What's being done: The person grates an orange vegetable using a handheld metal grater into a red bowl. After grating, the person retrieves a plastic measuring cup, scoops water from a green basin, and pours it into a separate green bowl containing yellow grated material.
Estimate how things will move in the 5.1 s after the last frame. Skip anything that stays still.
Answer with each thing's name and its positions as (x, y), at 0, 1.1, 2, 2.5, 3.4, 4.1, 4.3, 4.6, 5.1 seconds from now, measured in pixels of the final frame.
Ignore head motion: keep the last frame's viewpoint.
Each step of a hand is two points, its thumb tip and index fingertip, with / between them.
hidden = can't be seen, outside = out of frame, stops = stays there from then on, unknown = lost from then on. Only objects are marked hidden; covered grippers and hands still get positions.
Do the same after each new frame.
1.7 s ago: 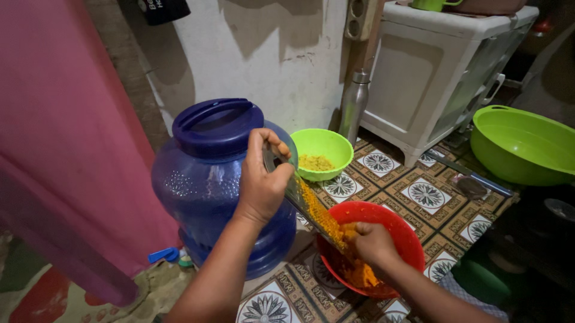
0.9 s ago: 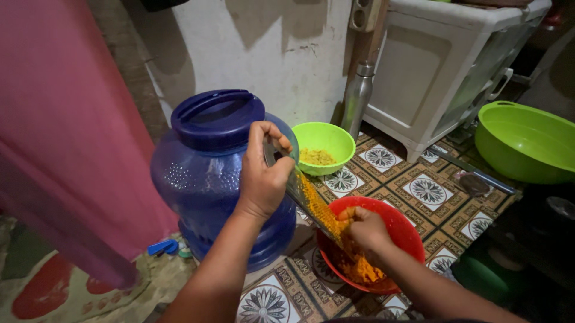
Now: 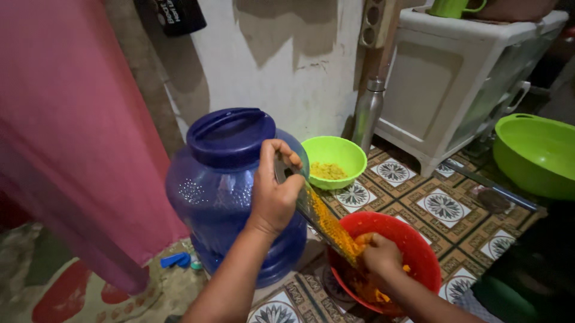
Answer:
right hand: (362, 249)/(355, 239) (359, 246)/(357, 243) (364, 245)/(358, 241) (359, 248)/(353, 239) (370, 258)/(369, 250) (369, 260)/(366, 254) (368, 260)/(361, 250) (362, 256)/(355, 250) (351, 242)/(348, 239)

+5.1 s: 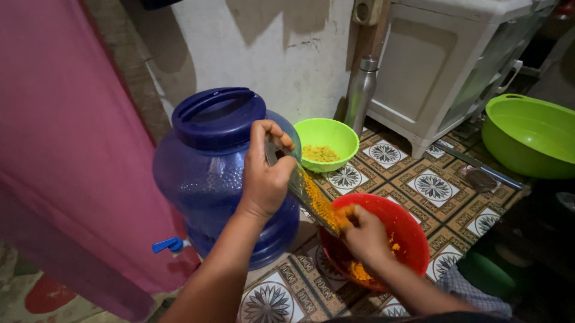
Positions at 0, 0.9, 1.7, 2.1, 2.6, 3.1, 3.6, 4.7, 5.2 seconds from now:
flat metal grater: (309, 196) (310, 197) (312, 198) (312, 197) (310, 193) (311, 193) (313, 195) (331, 188) (334, 187)
left hand: (289, 158)/(280, 137) (288, 158)/(279, 136) (290, 159)/(278, 138) (290, 159)/(280, 136) (292, 157)/(282, 135) (292, 155)/(284, 133) (298, 158)/(285, 132) (318, 125)/(309, 105) (324, 128)/(318, 106)
right hand: (341, 222)/(339, 219) (365, 249)/(365, 228) (376, 238)/(375, 229) (378, 225)/(378, 210) (367, 239)/(354, 217) (356, 242)/(345, 207) (366, 260)/(350, 228) (365, 266)/(351, 233) (365, 266)/(350, 225)

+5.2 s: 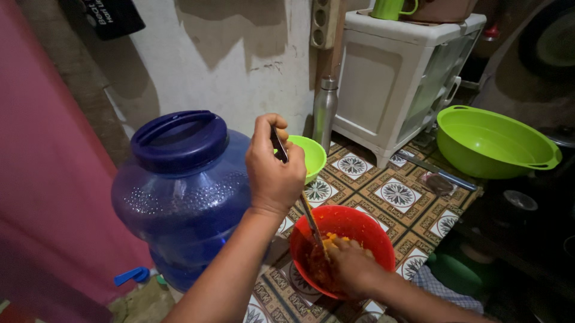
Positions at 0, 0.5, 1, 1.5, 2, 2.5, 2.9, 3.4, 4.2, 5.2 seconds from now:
flat metal grater: (303, 199) (306, 194) (308, 186) (321, 174) (343, 168) (326, 167) (310, 170) (319, 165) (352, 125) (353, 117)
red plastic bowl: (342, 252) (342, 252) (342, 252) (342, 252) (342, 252) (342, 252) (342, 249) (352, 233) (372, 178) (372, 162)
left hand: (290, 144)/(283, 124) (291, 137)/(285, 118) (298, 135)/(296, 112) (313, 131)/(314, 107) (329, 125)/(330, 105) (300, 114)/(298, 94) (283, 128)/(281, 106) (299, 123)/(293, 107) (338, 83)/(329, 86) (342, 84)/(319, 90)
right hand: (342, 274)/(325, 236) (335, 277)/(335, 258) (330, 256)/(309, 206) (325, 234)/(313, 203) (337, 235)/(330, 177) (349, 252)/(336, 240) (356, 266)/(348, 256) (364, 249)/(366, 247) (374, 190)/(377, 190) (371, 172)/(373, 174)

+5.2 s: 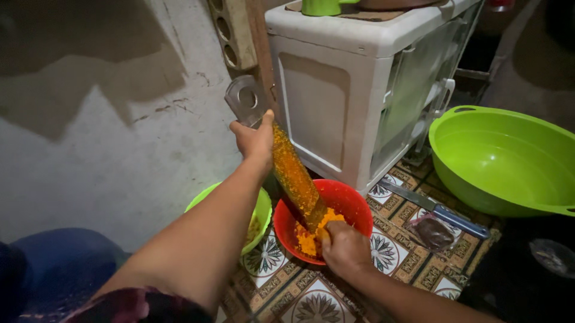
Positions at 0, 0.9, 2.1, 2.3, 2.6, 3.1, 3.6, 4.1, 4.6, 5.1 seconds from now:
left hand: (270, 112)/(243, 121) (275, 146)/(254, 140) (258, 282)/(237, 260) (258, 278)/(240, 261) (265, 300)/(255, 279) outside/(273, 309) (362, 291)/(366, 276) outside outside outside
right hand: (324, 233)/(329, 233) (330, 227)/(327, 217) (321, 235)/(312, 220) (345, 229)/(335, 228) (371, 258)/(360, 254) (400, 300)/(385, 297) outside outside unknown

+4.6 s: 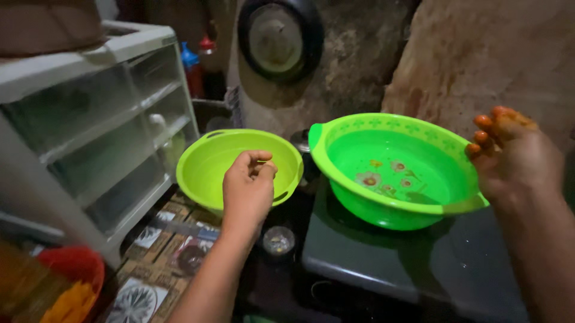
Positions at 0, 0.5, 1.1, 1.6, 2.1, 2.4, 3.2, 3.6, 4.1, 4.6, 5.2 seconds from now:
left hand: (270, 165)/(270, 157) (308, 134)/(306, 130) (300, 144)/(294, 136) (170, 216)/(168, 215) outside outside outside outside unknown
right hand: (500, 120)/(500, 111) (548, 117)/(549, 111) (444, 97)/(432, 99) (303, 149)/(292, 152) (153, 247)/(144, 255) (86, 300)/(83, 295) (42, 311)/(46, 298) outside unknown

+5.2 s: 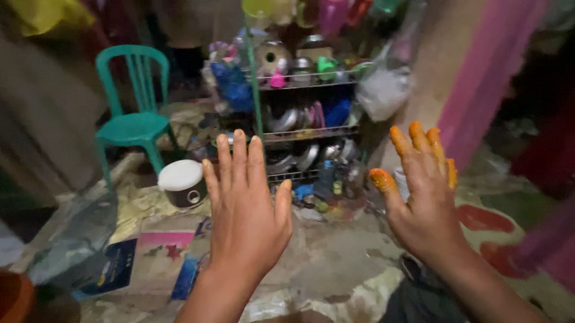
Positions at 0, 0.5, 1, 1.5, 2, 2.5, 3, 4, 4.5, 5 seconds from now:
translucent plastic measuring cup: hidden outside outside outside outside outside (262, 1) outside (254, 31) (252, 38)
left hand: (286, 184)/(251, 140) (259, 143)/(227, 104) (242, 104)/(233, 85) (243, 68)/(234, 50) (268, 45)/(265, 42) (277, 46)/(274, 37) (269, 57)/(271, 55) (268, 2)/outside (239, 68)/(235, 67) (246, 84)/(254, 92)
right hand: (378, 176)/(395, 130) (339, 143)/(351, 103) (310, 103)/(320, 69) (293, 75)/(300, 47) (287, 54)/(293, 34) (286, 50)/(291, 30) (289, 53)/(293, 36) (298, 55)/(300, 43) (293, 75)/(294, 67) (279, 77)/(278, 70)

